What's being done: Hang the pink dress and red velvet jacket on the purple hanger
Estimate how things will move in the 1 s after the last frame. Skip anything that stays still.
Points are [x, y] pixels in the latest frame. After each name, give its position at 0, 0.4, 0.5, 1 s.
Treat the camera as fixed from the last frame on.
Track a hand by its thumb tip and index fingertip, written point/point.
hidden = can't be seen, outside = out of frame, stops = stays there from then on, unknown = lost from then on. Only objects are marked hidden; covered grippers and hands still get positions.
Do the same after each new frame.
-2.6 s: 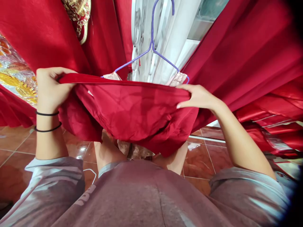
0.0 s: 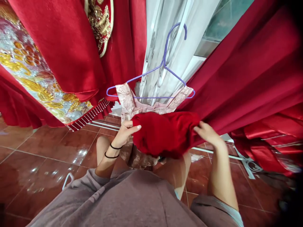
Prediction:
red velvet jacket: [166, 134] [146, 133] [149, 132] [159, 140]
left hand: [141, 126]/[138, 130] [164, 146]/[161, 152] [161, 151]/[161, 151] [134, 125]/[136, 124]
right hand: [197, 123]/[195, 122] [149, 141]/[150, 127] [158, 135]/[158, 126] [182, 128]/[175, 117]

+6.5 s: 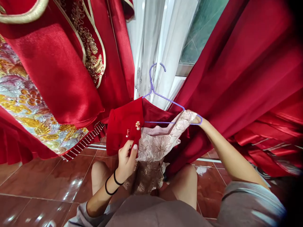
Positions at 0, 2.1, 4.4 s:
red velvet jacket: [129, 125] [145, 126] [147, 127]
pink dress: [151, 151] [149, 178] [149, 178]
left hand: [136, 145]/[136, 152] [162, 127]/[158, 129] [159, 124]/[161, 119]
right hand: [183, 110]/[185, 112] [173, 142]/[174, 137] [171, 140]/[173, 132]

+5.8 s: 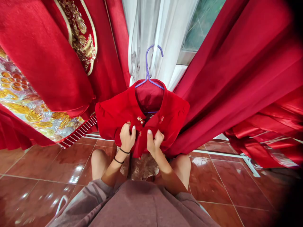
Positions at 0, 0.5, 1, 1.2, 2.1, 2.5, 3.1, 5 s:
pink dress: [141, 167] [141, 167] [141, 167] [141, 167] [141, 167] [141, 167] [141, 167] [139, 147]
purple hanger: [148, 83] [148, 83] [148, 83] [148, 83] [148, 83] [148, 83] [148, 83] [145, 90]
left hand: [132, 126]/[133, 125] [132, 122]/[137, 117] [138, 108]/[145, 107] [141, 108]/[140, 110] [142, 123]/[136, 111] [140, 123]/[140, 121] [133, 113]/[115, 103] [95, 103]/[111, 105]

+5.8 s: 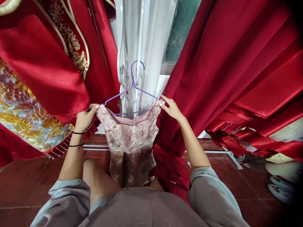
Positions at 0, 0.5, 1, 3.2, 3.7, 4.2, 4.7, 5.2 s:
red velvet jacket: [171, 177] [171, 177] [171, 177] [171, 177] [171, 177] [172, 176] [166, 164] [136, 132]
pink dress: [132, 146] [133, 148] [131, 163] [134, 144] [127, 144] [128, 141] [127, 173] [127, 173]
left hand: [97, 107]/[99, 107] [99, 127]/[99, 130] unknown
right hand: [161, 105]/[160, 100] [164, 111]/[163, 108] [151, 156]/[152, 156] [175, 109]/[174, 106] [175, 110]/[176, 107] [185, 177]/[187, 177] [165, 153]/[171, 158] [145, 112]/[140, 108]

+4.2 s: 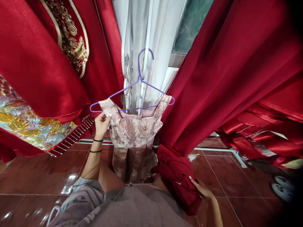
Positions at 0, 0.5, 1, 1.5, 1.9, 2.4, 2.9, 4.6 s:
red velvet jacket: [178, 178] [179, 174] [146, 138] [141, 149] [153, 154] [142, 141] [129, 148] [119, 110]
pink dress: [134, 143] [134, 187] [134, 187] [134, 187] [134, 187] [134, 187] [134, 187] [132, 156]
purple hanger: [140, 86] [140, 86] [140, 86] [140, 86] [140, 86] [140, 86] [140, 86] [143, 95]
left hand: [112, 115]/[111, 114] [138, 133]/[139, 128] [131, 123]/[132, 119] [144, 149]/[140, 142] [136, 128]/[132, 119] [99, 99]/[93, 103] [118, 109]/[111, 115] [136, 128]/[140, 126]
right hand: [191, 178]/[193, 178] [174, 157]/[180, 162] [154, 111]/[147, 106] [145, 120]/[142, 119] [161, 113]/[161, 113] [187, 103]/[187, 100] [148, 140]/[140, 121] [116, 96]/[117, 99]

